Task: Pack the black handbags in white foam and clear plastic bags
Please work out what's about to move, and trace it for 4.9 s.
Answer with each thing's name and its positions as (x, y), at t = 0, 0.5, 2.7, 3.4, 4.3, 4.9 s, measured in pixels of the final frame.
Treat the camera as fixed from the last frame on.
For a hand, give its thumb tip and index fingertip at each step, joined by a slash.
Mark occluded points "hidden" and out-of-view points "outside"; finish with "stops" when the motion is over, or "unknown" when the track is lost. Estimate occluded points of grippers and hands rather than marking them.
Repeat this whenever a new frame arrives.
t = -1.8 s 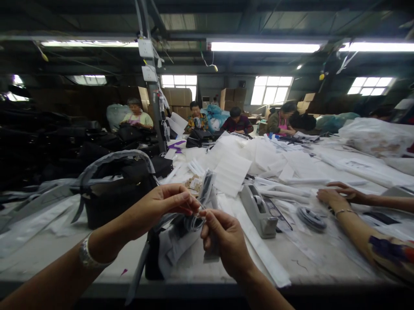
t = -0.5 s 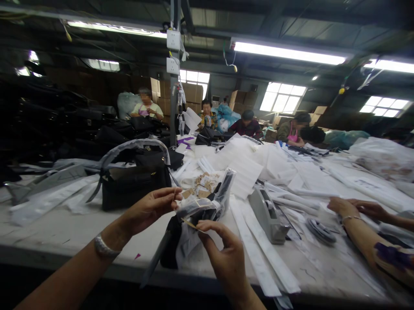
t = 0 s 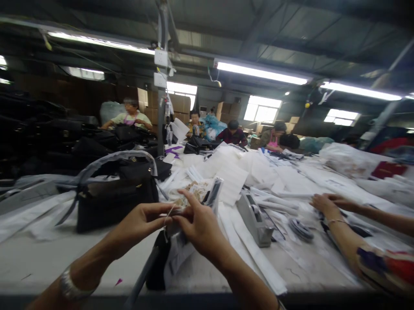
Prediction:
black handbag with gold clasp: (116, 201) (116, 201) (116, 201) (123, 195) (166, 217) (191, 243)
left hand: (174, 220)/(180, 209) (165, 227)/(161, 200) (227, 211)/(227, 209) (136, 193)/(133, 187) (191, 231)/(190, 226) (179, 273)/(194, 233)
right hand: (178, 219)/(177, 191) (182, 217)/(179, 200) (295, 162)/(286, 161) (211, 222)/(203, 221) (214, 246)/(218, 210) (210, 266)/(205, 233)

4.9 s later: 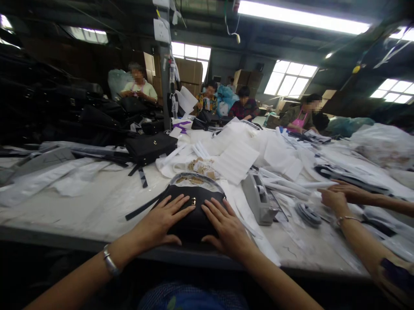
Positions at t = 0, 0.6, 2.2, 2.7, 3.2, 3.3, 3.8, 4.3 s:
black handbag with gold clasp: (191, 214) (187, 218) hidden hidden hidden (182, 223) (181, 225) (188, 223)
thin white foam sheet: (235, 161) (235, 161) (235, 164) (238, 154) (190, 208) (193, 205) (185, 217) (187, 216)
left hand: (177, 237)/(193, 206) (174, 234)/(194, 226) unknown
right hand: (207, 236)/(204, 207) (214, 237)/(199, 228) (249, 160)/(254, 159) (250, 141)/(248, 142) (196, 237)/(191, 219) (199, 233)/(190, 211) (197, 247)/(182, 235) (197, 246)/(187, 237)

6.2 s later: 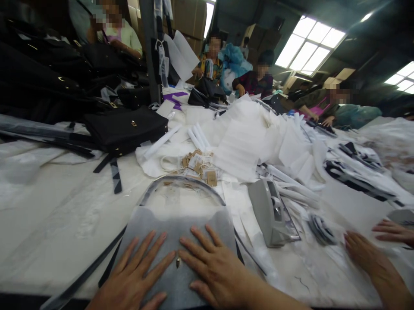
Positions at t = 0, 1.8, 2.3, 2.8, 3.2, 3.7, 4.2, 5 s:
black handbag with gold clasp: (175, 258) hidden hidden (181, 228) (179, 246) (180, 239) (180, 249) (177, 244)
thin white foam sheet: (176, 250) hidden hidden (181, 231) (180, 249) (184, 245) (187, 257) (183, 246)

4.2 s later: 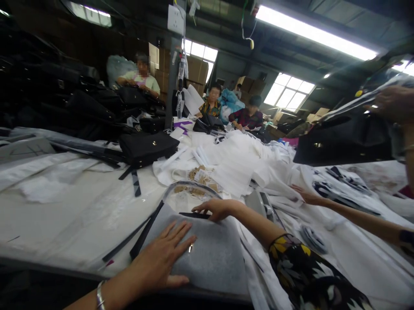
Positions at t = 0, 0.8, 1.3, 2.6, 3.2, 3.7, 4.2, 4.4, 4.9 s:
black handbag with gold clasp: (188, 245) (186, 240) (187, 237) (192, 213) (191, 223) (191, 221) (190, 234) stops
thin white foam sheet: (194, 251) (191, 242) (192, 241) (192, 216) (191, 226) (191, 224) (193, 238) (194, 238) (189, 243)
left hand: (181, 281)/(196, 237) (182, 271)/(196, 238) (183, 280)/(194, 234) (182, 212)/(183, 206) (181, 213)/(180, 218) unknown
right hand: (209, 220)/(192, 213) (205, 218)/(193, 221) (201, 195)/(203, 197) (203, 212)/(201, 209) (202, 219)/(202, 219) (201, 227)/(201, 214) (201, 216)/(202, 200) (198, 193)/(199, 181) (202, 234)/(188, 231)

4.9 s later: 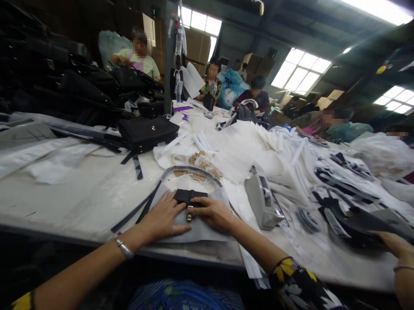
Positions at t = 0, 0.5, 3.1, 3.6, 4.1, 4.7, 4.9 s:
rectangular white foam pad: hidden hidden hidden (255, 231) (191, 214) (191, 219) (192, 218)

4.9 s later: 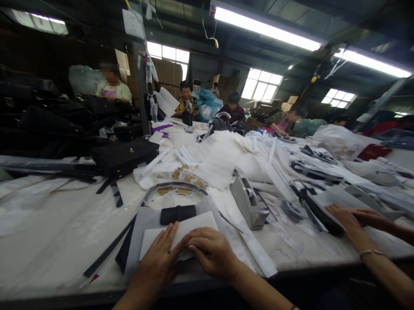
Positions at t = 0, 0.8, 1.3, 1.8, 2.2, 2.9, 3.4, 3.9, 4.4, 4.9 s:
black handbag with gold clasp: (173, 237) (173, 234) (175, 228) (170, 228) (171, 227) (171, 232) (173, 233) (173, 233) (169, 235) (165, 233)
thin white foam sheet: (173, 239) (174, 236) (176, 230) (170, 231) (171, 229) (172, 234) (173, 236) (173, 236) (168, 237) (162, 234)
rectangular white foam pad: (179, 236) (176, 236) (179, 231) (176, 234) (178, 227) (176, 229) (177, 231) (174, 231) (164, 231) (161, 228)
rolled white foam tube: (154, 162) (154, 162) (154, 162) (164, 146) (153, 271) hidden hidden hidden hidden hidden
left hand: (176, 256)/(187, 236) (175, 259)/(186, 231) (166, 249)/(185, 233) (170, 248)/(187, 234) (173, 243)/(186, 227) (176, 249)/(186, 231) (186, 248)/(192, 232) (188, 248)/(199, 231) (181, 247)/(187, 228) (171, 239)/(182, 221)
right hand: (194, 249)/(187, 249) (190, 263)/(188, 232) (167, 165)/(169, 161) (164, 145)/(165, 142) (215, 235)/(200, 230) (196, 258)/(186, 250) (209, 248)/(199, 239) unknown

